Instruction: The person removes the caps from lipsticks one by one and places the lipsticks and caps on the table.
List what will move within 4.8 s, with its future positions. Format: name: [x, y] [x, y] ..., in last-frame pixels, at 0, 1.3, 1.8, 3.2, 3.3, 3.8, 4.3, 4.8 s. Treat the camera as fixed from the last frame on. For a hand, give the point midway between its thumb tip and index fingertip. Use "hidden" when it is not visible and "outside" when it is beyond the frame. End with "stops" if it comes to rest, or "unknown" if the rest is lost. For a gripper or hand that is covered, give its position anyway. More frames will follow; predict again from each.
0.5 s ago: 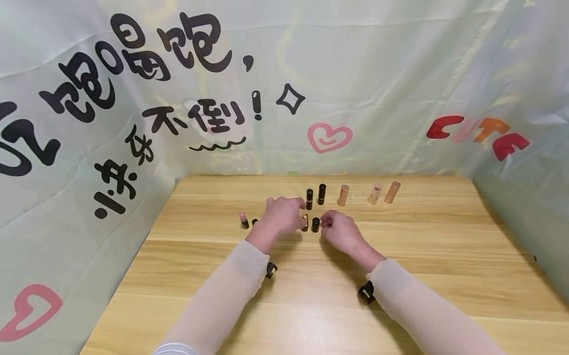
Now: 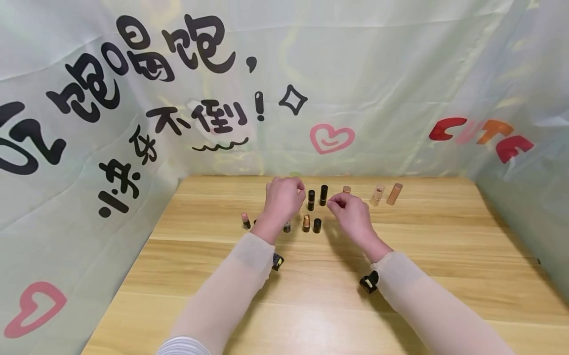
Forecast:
pink lipstick with black base: [310, 206] [312, 204] [318, 190] [342, 233] stops
short black lipstick cap: [311, 195] [313, 194] [326, 187] [345, 221] stops
left hand: [309, 192] [318, 195] [334, 192] [354, 236] stops
right hand: [333, 203] [327, 195] [335, 187] [347, 225] stops

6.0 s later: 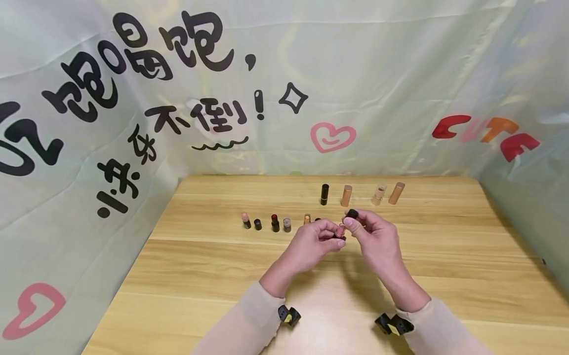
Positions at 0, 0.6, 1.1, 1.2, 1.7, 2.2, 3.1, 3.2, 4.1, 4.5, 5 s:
pink lipstick with black base: [339, 233] [334, 222] [337, 214] [339, 214] [343, 223] stops
short black lipstick cap: [351, 215] [355, 215] [352, 215] [352, 216] [349, 224] [348, 227] stops
left hand: [351, 240] [342, 223] [342, 218] [344, 220] [342, 224] [343, 224] [334, 210] [330, 204] [325, 195] stops
right hand: [350, 218] [357, 214] [357, 215] [356, 218] [356, 226] [354, 230] [362, 221] [361, 216] [335, 184] [329, 186] [330, 185]

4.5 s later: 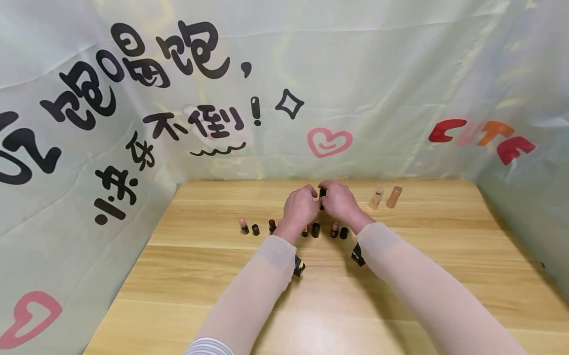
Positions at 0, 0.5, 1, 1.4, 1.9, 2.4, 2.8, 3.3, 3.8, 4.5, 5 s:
red lipstick in copper tube: [321, 205] [321, 204] [324, 204] [337, 216] [341, 230] stops
tall glossy black lipstick cap: [323, 194] [324, 194] [330, 194] [341, 205] [344, 218] [346, 219] [348, 220] [351, 220] [348, 220] [351, 217] [351, 216]
left hand: [323, 199] [324, 198] [337, 203] [347, 219] [350, 233] [356, 238] [360, 239] [361, 243] [359, 242] [360, 241] [357, 237]
right hand: [327, 191] [327, 190] [335, 185] [344, 200] [345, 227] [346, 225] [348, 228] [350, 226] stops

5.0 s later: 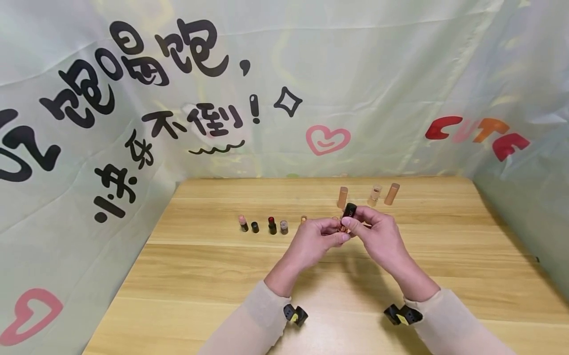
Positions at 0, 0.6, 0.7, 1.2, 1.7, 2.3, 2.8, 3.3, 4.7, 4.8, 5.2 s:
red lipstick in copper tube: [344, 228] [345, 223] [348, 220] [357, 211] [367, 220] [367, 224] [365, 225] stops
tall glossy black lipstick cap: [349, 212] [366, 205] [369, 205] [374, 216] [376, 227] [374, 229] stops
left hand: [356, 232] [356, 228] [357, 224] [366, 217] [366, 225] [365, 226] [366, 228] [363, 218] [347, 206] stops
right hand: [349, 219] [365, 205] [370, 204] [377, 218] [379, 228] [374, 232] [376, 233] [382, 229] [347, 190] stops

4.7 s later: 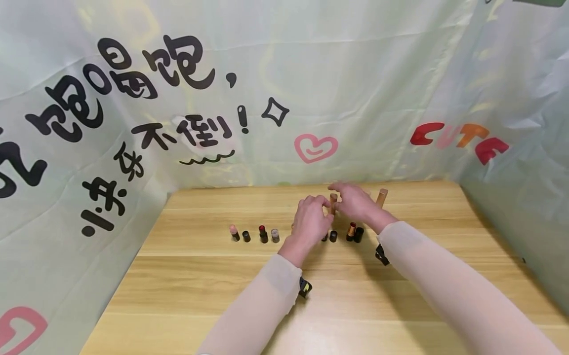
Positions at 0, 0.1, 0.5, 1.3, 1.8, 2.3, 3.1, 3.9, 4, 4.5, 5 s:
rose-gold lipstick: [333, 210] [333, 210] [332, 210] [333, 201] [322, 221] [311, 247] stops
rose-gold lipstick cap: [333, 200] [333, 200] [334, 201] [339, 193] [332, 212] [318, 236] stops
left hand: [336, 212] [335, 212] [334, 211] [334, 205] [331, 218] [323, 246] [320, 249] stops
right hand: [336, 195] [335, 197] [336, 197] [345, 188] [340, 207] [323, 232] [316, 237] stops

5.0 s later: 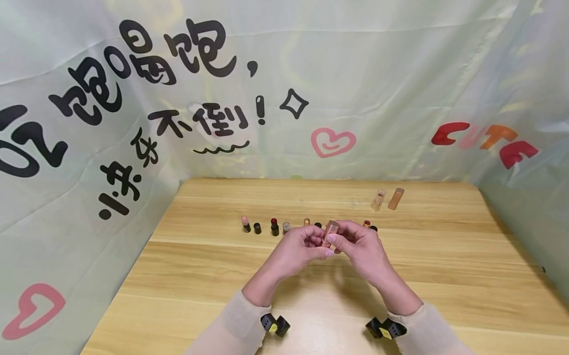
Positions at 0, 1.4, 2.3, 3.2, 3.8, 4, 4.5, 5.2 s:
rose-gold lipstick: [326, 245] [267, 232] [247, 245] stops
rose-gold lipstick cap: [332, 231] [307, 235] [263, 248] [257, 246] stops
left hand: [336, 249] [276, 239] [254, 250] [252, 251] [245, 247] [237, 239] [266, 223] [350, 194]
right hand: [333, 234] [309, 240] [267, 254] [263, 252] [268, 251] [275, 248] [313, 224] [382, 179]

